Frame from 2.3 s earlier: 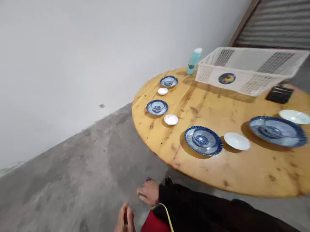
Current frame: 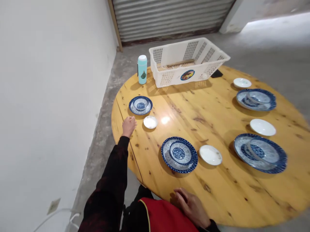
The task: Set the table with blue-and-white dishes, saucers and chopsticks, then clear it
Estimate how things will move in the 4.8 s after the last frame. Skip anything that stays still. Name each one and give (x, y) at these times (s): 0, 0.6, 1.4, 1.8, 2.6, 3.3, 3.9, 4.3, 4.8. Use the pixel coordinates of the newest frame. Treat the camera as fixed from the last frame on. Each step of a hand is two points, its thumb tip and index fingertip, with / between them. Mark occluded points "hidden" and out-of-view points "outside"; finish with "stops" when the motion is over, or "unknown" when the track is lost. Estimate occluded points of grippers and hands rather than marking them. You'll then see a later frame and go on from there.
blue-and-white bowl: (140, 104) (142, 101) (189, 147) (184, 150) (178, 147) (182, 169) (195, 199) (226, 216) outside
left hand: (134, 117)/(135, 119) (137, 104)/(139, 106) (178, 141)/(177, 142) (176, 145)/(173, 138) (174, 141)/(172, 143) (187, 169)/(181, 171) (196, 197)/(192, 202) (226, 215)/(223, 218) unknown
right hand: (176, 192)/(172, 193) (177, 181)/(173, 185) (199, 148)/(196, 150) (196, 154)/(198, 150) (190, 149)/(188, 151) (201, 171)/(195, 170) (216, 209)/(207, 203) outside/(242, 226) outside

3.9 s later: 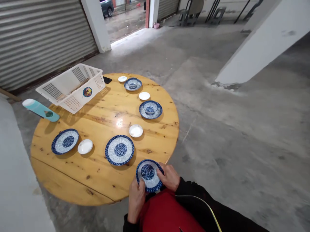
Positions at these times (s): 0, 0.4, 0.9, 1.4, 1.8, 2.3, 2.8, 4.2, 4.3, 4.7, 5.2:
blue-and-white bowl: (149, 175) (168, 165) (213, 138) (213, 121) (182, 102) (158, 99) (153, 102) (159, 98) (162, 97) (173, 83) (178, 67)
left hand: (142, 176)/(145, 181) (158, 167)/(161, 169) unknown
right hand: (157, 168)/(154, 169) (174, 160)/(170, 162) (215, 136)/(209, 139) (211, 121)/(209, 127) (183, 102)/(184, 106) (160, 98)/(161, 100) (155, 100)/(151, 101) (160, 99)/(157, 101) (162, 98)/(160, 100) (172, 85)/(169, 88) (177, 70)/(175, 74)

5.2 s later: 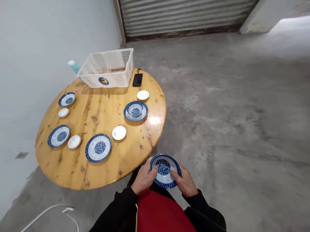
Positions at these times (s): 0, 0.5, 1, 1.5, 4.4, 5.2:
blue-and-white bowl: (165, 170) (163, 138) (143, 115) (135, 107) (170, 109) (187, 77)
left hand: (157, 166)/(159, 161) (153, 135)/(155, 137) (134, 118)/(135, 118) (129, 112)/(130, 112) (167, 106)/(167, 103) (184, 77)/(180, 76)
right hand: (172, 169)/(169, 167) (166, 136)/(164, 136) (146, 113)/(146, 114) (140, 104)/(140, 106) (175, 107)/(166, 105) (191, 74)/(182, 78)

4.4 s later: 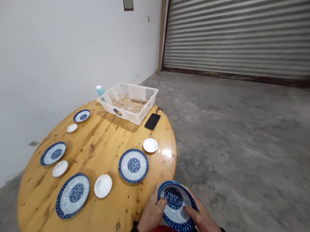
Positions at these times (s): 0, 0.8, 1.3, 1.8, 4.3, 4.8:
blue-and-white bowl: (176, 204) (215, 162) (206, 131) (194, 109) (113, 109) (113, 108)
left hand: (173, 199)/(175, 186) (213, 157)/(208, 150) (198, 127)/(195, 124) (190, 105)/(184, 106) unknown
right hand: (184, 206)/(173, 187) (226, 156)/(210, 150) (208, 127)/(202, 127) (198, 101)/(188, 104) (118, 107)/(116, 106) (115, 107)/(116, 106)

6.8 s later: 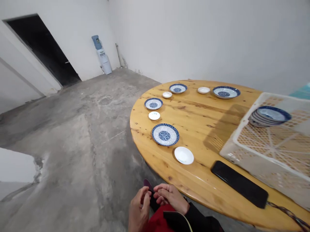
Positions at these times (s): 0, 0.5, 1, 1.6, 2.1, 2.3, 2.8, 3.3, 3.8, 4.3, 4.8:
left hand: (147, 192)/(149, 189) (122, 162)/(124, 163) (109, 133)/(112, 135) (109, 112)/(113, 117) (112, 94)/(114, 99) (119, 91)/(121, 96) (127, 78)/(129, 82) (139, 74)/(141, 79) (153, 69)/(153, 74) (169, 63)/(169, 67) (178, 65)/(177, 69)
right hand: (155, 189)/(155, 190) (133, 151)/(132, 154) (116, 136)/(116, 137) (114, 115)/(114, 117) (117, 96)/(116, 96) (119, 94)/(119, 93) (128, 83)/(128, 83) (141, 78)/(142, 78) (153, 73)/(153, 72) (165, 67)/(165, 70) (171, 68)/(172, 71)

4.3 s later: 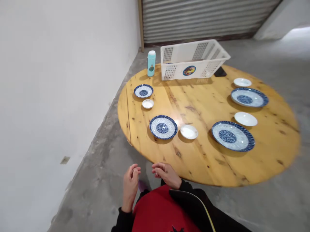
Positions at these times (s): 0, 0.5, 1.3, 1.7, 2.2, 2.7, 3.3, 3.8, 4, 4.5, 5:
blue-and-white plate: (143, 92) (143, 92) (143, 92) (145, 89) (145, 86) (165, 124) (165, 128) (163, 127) (162, 126) (157, 127) (155, 141)
blue-and-white plate: (163, 128) (163, 128) (163, 128) (163, 128) (163, 128) (163, 128) (163, 128) (163, 127) (161, 125) (157, 127) (154, 140)
left hand: (137, 167)/(138, 166) (136, 143)/(139, 144) (136, 93)/(136, 97) (139, 91)/(140, 92) (137, 90)/(137, 91) (153, 117)/(152, 120) (153, 119)/(149, 122) (153, 118)/(147, 120) (155, 116)/(151, 117) (153, 115)/(153, 119) (151, 125)/(153, 129)
right hand: (155, 169)/(152, 169) (151, 150)/(150, 151) (149, 135)/(151, 138) (152, 132)/(153, 136) (163, 128)/(163, 130) (172, 126)/(170, 132) (171, 134)/(176, 135) (170, 133)/(176, 134) (171, 129)/(174, 132) (168, 131)/(168, 130) (164, 143)/(165, 145)

